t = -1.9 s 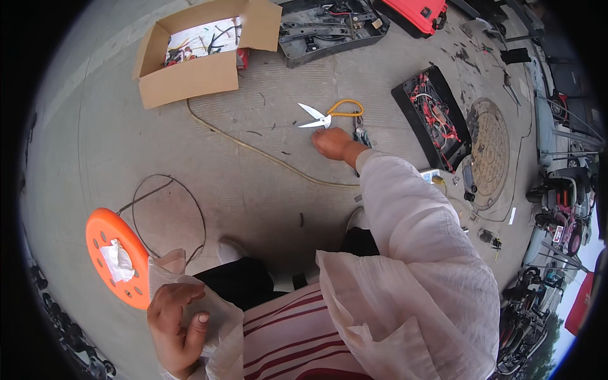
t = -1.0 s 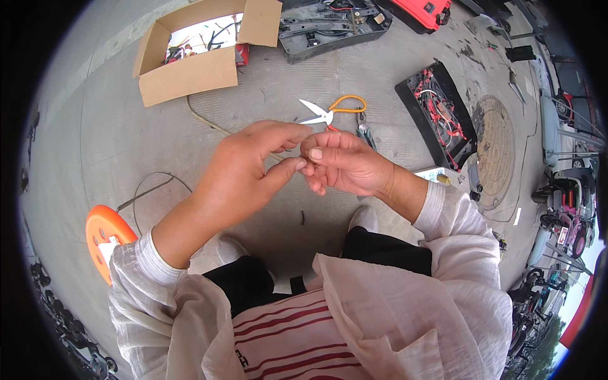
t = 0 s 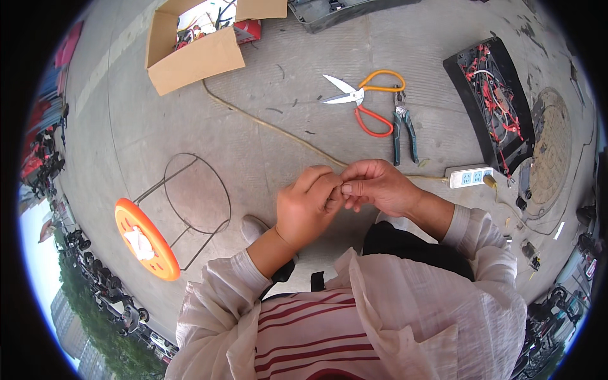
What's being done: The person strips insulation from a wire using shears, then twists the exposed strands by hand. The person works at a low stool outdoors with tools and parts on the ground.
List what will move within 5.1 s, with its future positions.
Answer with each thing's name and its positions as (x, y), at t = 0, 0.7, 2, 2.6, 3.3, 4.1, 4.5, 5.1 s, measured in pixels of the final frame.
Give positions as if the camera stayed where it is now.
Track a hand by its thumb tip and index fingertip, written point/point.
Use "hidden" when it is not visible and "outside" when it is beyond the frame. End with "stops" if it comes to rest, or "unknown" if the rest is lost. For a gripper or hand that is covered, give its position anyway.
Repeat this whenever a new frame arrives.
thin bare wire strands: (341, 188) (357, 183) (370, 171) (380, 167) (376, 163) stops
left hand: (332, 187)/(336, 181) (350, 185)/(351, 179) (332, 141)/(332, 130) (271, 81)/(266, 74) (272, 83)/(274, 72) (272, 80)/(269, 79) (273, 79)/(269, 79) (268, 80)/(265, 82)
right hand: (346, 184)/(339, 187) (363, 180)/(361, 182) (375, 172)/(375, 174) (385, 168)/(387, 168) (380, 165)/(382, 165) stops

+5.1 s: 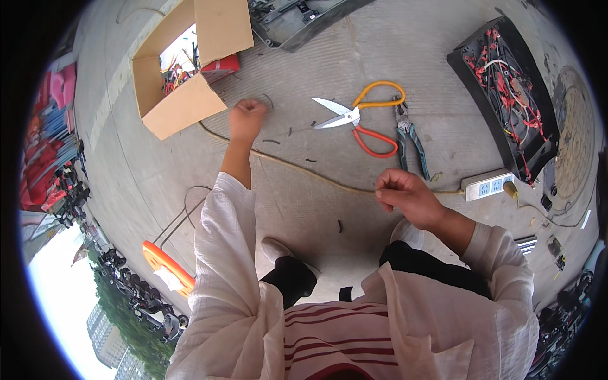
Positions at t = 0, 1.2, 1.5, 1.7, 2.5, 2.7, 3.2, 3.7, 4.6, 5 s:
thin bare wire strands: (374, 192) (328, 197) (330, 206) (329, 210) (339, 208) (338, 207) (340, 208) (366, 201) (367, 196) (364, 195)
short wire piece: hidden (320, 188) (321, 195) (319, 206) (334, 205) (333, 202) (335, 206) (340, 188) hidden hidden
left hand: (261, 107)/(259, 108) (318, 190)/(315, 188) (320, 195)/(317, 193) (322, 205)/(315, 192) (333, 204)/(333, 205) (326, 199)/(331, 200) (330, 204)/(335, 207) (335, 186)/(337, 190) (261, 139)/(257, 135) (261, 138)/(256, 135)
right hand: (379, 195)/(381, 194) (351, 202)/(340, 202) (350, 210)/(339, 214) (349, 214)/(338, 218) (342, 213)/(345, 212) (343, 213)/(343, 205) (348, 212)/(349, 205) (371, 202)/(373, 199) (372, 198)/(374, 198) (369, 197)/(372, 198)

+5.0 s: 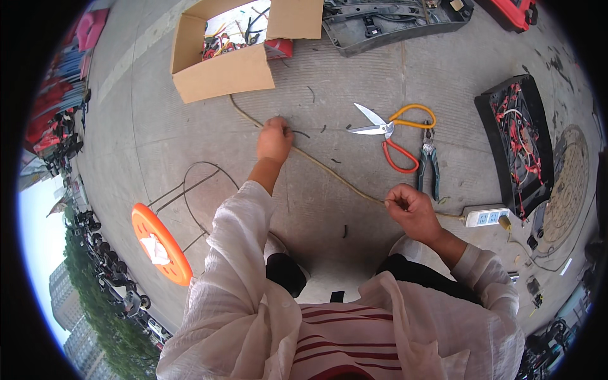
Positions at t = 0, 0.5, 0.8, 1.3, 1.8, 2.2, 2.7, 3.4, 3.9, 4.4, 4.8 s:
thin bare wire strands: (384, 201) (385, 202) (383, 202) (382, 204) (377, 186) (376, 198) (374, 201) (371, 210) stops
short wire piece: hidden hidden hidden hidden (330, 169) (369, 197) hidden hidden hidden hidden hidden
left hand: (287, 130)/(283, 125) (288, 132)/(289, 123) (287, 132)/(287, 125) (281, 128)/(278, 125) (327, 167)/(318, 160) (366, 200)/(361, 191) (369, 204)/(363, 195) (362, 207)/(370, 202) (359, 210)/(366, 207) (358, 204)/(360, 202) (363, 208)/(363, 205)
right hand: (388, 204)/(390, 206) (388, 206)/(390, 206) (387, 206)/(390, 207) (386, 207)/(388, 209) (382, 189)/(379, 189) (386, 197)/(378, 196) (379, 203)/(377, 203) (379, 210)/(374, 216) (375, 213)/(369, 216) (376, 216)/(381, 206) (380, 215)/(385, 208)

